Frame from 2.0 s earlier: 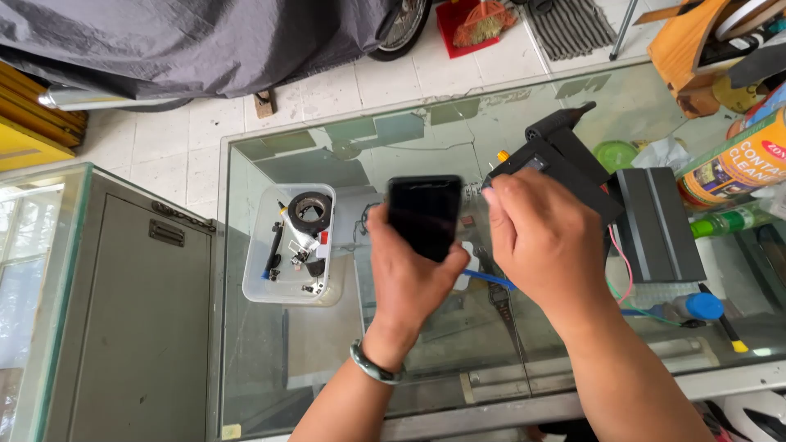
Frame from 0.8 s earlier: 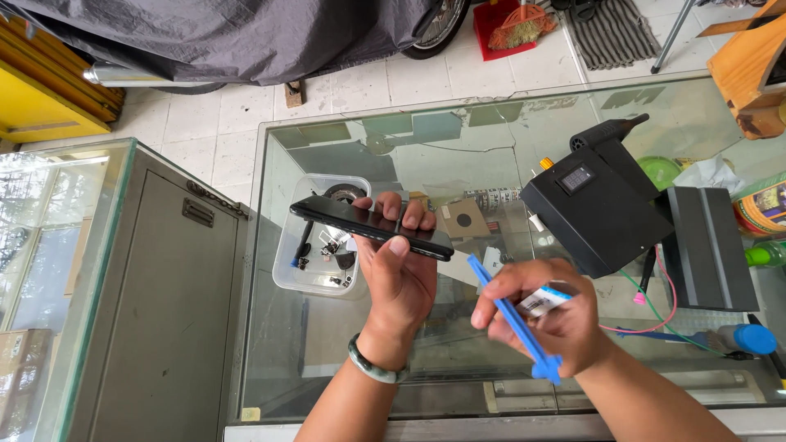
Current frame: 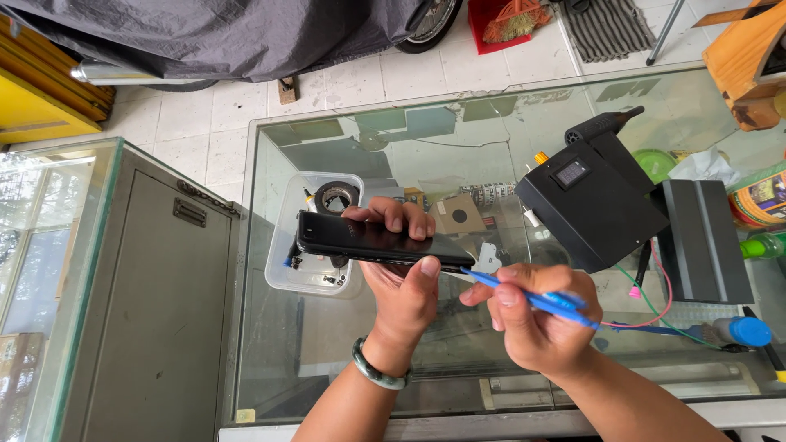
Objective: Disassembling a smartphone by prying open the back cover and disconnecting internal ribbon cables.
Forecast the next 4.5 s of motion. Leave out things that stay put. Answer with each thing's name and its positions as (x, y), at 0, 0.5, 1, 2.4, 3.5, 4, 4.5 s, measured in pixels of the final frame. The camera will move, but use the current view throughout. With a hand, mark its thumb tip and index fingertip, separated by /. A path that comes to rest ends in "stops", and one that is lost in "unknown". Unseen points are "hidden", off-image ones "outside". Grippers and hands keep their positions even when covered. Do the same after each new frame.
black smartphone: (384, 243) (382, 246) (397, 250) (391, 249) (403, 249) (410, 251) (412, 252)
blue plastic pry tool: (533, 298) (504, 333) (491, 331) (472, 312) (538, 281) (528, 293) (531, 298)
small white and blue prying card: (562, 301) hidden hidden hidden (570, 273) (566, 285) (567, 296)
left hand: (429, 259)/(374, 217) (415, 266)/(376, 216) (366, 244)/(396, 221) (339, 240)/(397, 213) (344, 231)/(422, 208) (351, 229)/(433, 207) (353, 233)/(435, 216)
right hand: (505, 291)/(508, 284) (483, 317)/(489, 310) (468, 314)/(471, 304) (459, 303)/(456, 291) (507, 282)/(508, 271) (495, 297)/(494, 287) (499, 298)/(495, 288)

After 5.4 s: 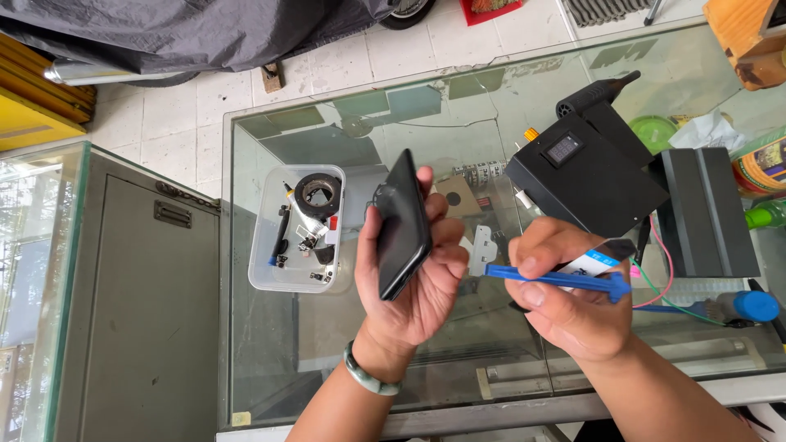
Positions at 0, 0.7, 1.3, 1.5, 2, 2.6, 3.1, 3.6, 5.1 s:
black smartphone: (403, 223) (409, 234) (393, 256) (393, 255) (397, 229) (425, 224) (403, 210) (418, 206) (411, 206)
blue plastic pry tool: (558, 279) (571, 291) (564, 359) (562, 354) (569, 257) (575, 212) (465, 259) stops
small white and blue prying card: (591, 263) hidden hidden hidden (544, 285) (577, 216) (533, 238) (490, 259) (459, 263)
left hand: (375, 209)/(425, 176) (375, 221)/(414, 209) (369, 249)/(384, 232) (368, 248)/(380, 229) (384, 217)/(368, 165) (351, 217)/(417, 180) (367, 204)/(406, 171) (377, 197)/(420, 211) (419, 206)/(391, 184)
right hand: (530, 289)/(528, 272) (519, 277)/(522, 263) (531, 341)/(517, 317) (528, 341)/(512, 317) (528, 259)/(505, 254) (543, 214)/(513, 226) (502, 213)/(483, 198) (449, 274)/(459, 213) (474, 259)/(465, 262)

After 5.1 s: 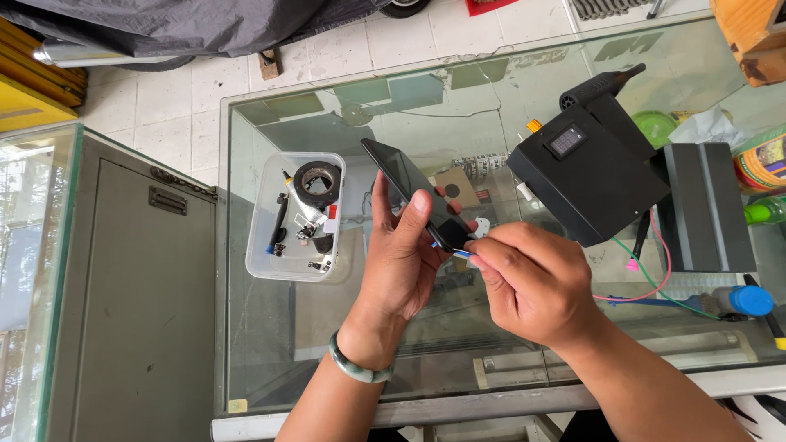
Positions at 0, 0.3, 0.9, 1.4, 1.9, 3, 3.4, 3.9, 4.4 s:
black smartphone: (415, 196) (418, 205) (423, 206) (413, 199) (403, 198) (410, 183) (425, 178) (454, 188) (451, 193)
small white and blue prying card: (464, 254) (464, 253) hidden hidden hidden hidden (511, 256) (499, 214) (514, 245)
left hand: (424, 197)/(394, 174) (439, 198)/(441, 201) (446, 202)/(448, 212) (443, 204)/(428, 206) (462, 215)/(406, 212) (460, 218)/(401, 183) (476, 228)/(403, 182) (497, 256)/(422, 181) (486, 253)/(426, 186)
right hand: (480, 251)/(470, 254) (476, 247)/(470, 259) (493, 242)/(485, 265) (461, 256)/(472, 272) (466, 256)/(474, 271) (477, 231)/(462, 228) (487, 228)/(473, 233) (499, 209)/(495, 217) (495, 219)/(493, 228)

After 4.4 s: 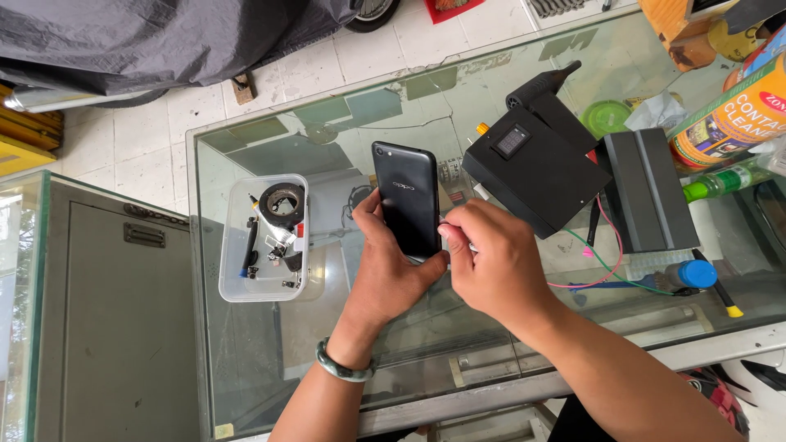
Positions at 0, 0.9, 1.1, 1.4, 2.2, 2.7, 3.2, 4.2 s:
black smartphone: (408, 200) (418, 207) (419, 206) (422, 208) (429, 217) (438, 222) (443, 226) (444, 225)
small white and blue prying card: (467, 244) (454, 215) (452, 218) (482, 245) (458, 225) (462, 230) (479, 224) (485, 222)
left hand: (447, 255)/(384, 196) (461, 263)/(399, 207) (459, 267)/(411, 201) (467, 274)/(420, 203) (464, 290)/(427, 221) (479, 296)/(434, 226) (477, 295)/(427, 231) (469, 298)/(428, 236)
right hand: (445, 221)/(446, 230) (451, 212)/(455, 227) (455, 215)/(459, 228) (453, 220)/(452, 231) (454, 212)/(456, 229) (461, 207)/(463, 221) (472, 199)/(472, 215) (475, 186)/(470, 196)

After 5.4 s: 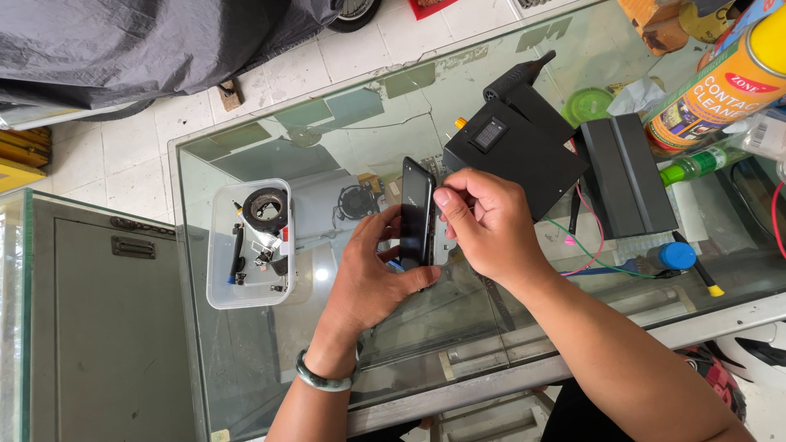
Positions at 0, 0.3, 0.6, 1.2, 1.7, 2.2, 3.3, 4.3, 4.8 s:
black smartphone: (418, 214) (416, 216) (410, 214) (419, 219) (395, 228) (399, 206) (417, 213) (399, 216) (400, 219)
small white and blue prying card: (443, 217) (450, 211) (456, 205) (470, 192) (473, 212) (449, 216) (449, 214) (443, 212) (441, 211)
left hand: (444, 278)/(401, 212) (445, 278)/(405, 212) (434, 283)/(397, 213) (432, 292)/(406, 212) (400, 279)/(400, 204) (419, 259)/(387, 190) (451, 263)/(397, 206) (425, 249)/(369, 205) (425, 249)/(370, 209)
right hand: (443, 189)/(440, 204) (433, 201)/(434, 223) (430, 206)/(432, 219) (446, 189)/(440, 161) (468, 205)/(443, 158) (427, 218)/(434, 199) (451, 195)/(447, 210) stops

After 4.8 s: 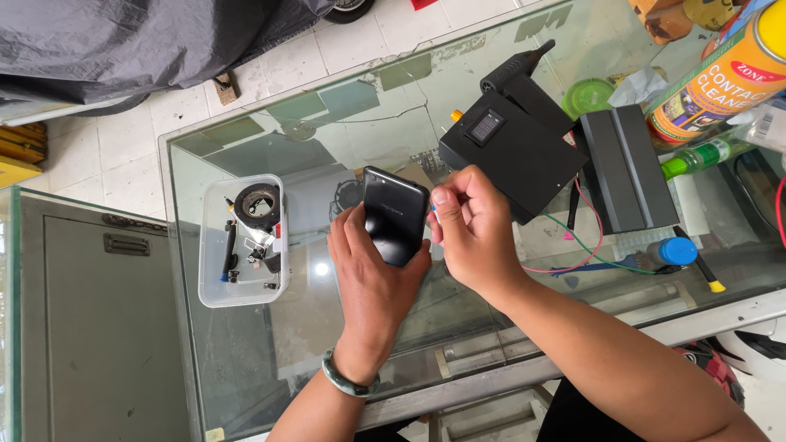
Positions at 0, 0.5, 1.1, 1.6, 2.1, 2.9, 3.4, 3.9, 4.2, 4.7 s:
black smartphone: (394, 215) (394, 218) (403, 216) (399, 209) (396, 215) (385, 207) (375, 209) (382, 217) (389, 222) (392, 220)
small white and blue prying card: (435, 207) (459, 212) hidden hidden hidden (464, 222) (461, 231) (435, 238) (436, 238) (468, 220)
left hand: (421, 246)/(363, 205) (423, 250)/(364, 207) (431, 250)/(372, 206) (437, 240)/(374, 200) (435, 244)/(375, 202) (415, 232)/(352, 191) (376, 231)/(341, 184) (372, 235)/(349, 186) (381, 240)/(361, 189) (378, 247)/(362, 195)
right hand: (441, 186)/(436, 206) (433, 194)/(438, 209) (452, 191)/(441, 198) (437, 196)/(426, 199) (428, 199)/(419, 209) (424, 199)/(434, 220) (426, 216)/(435, 233) (423, 216)/(426, 229) (421, 215)/(424, 228) (425, 199)/(431, 216)

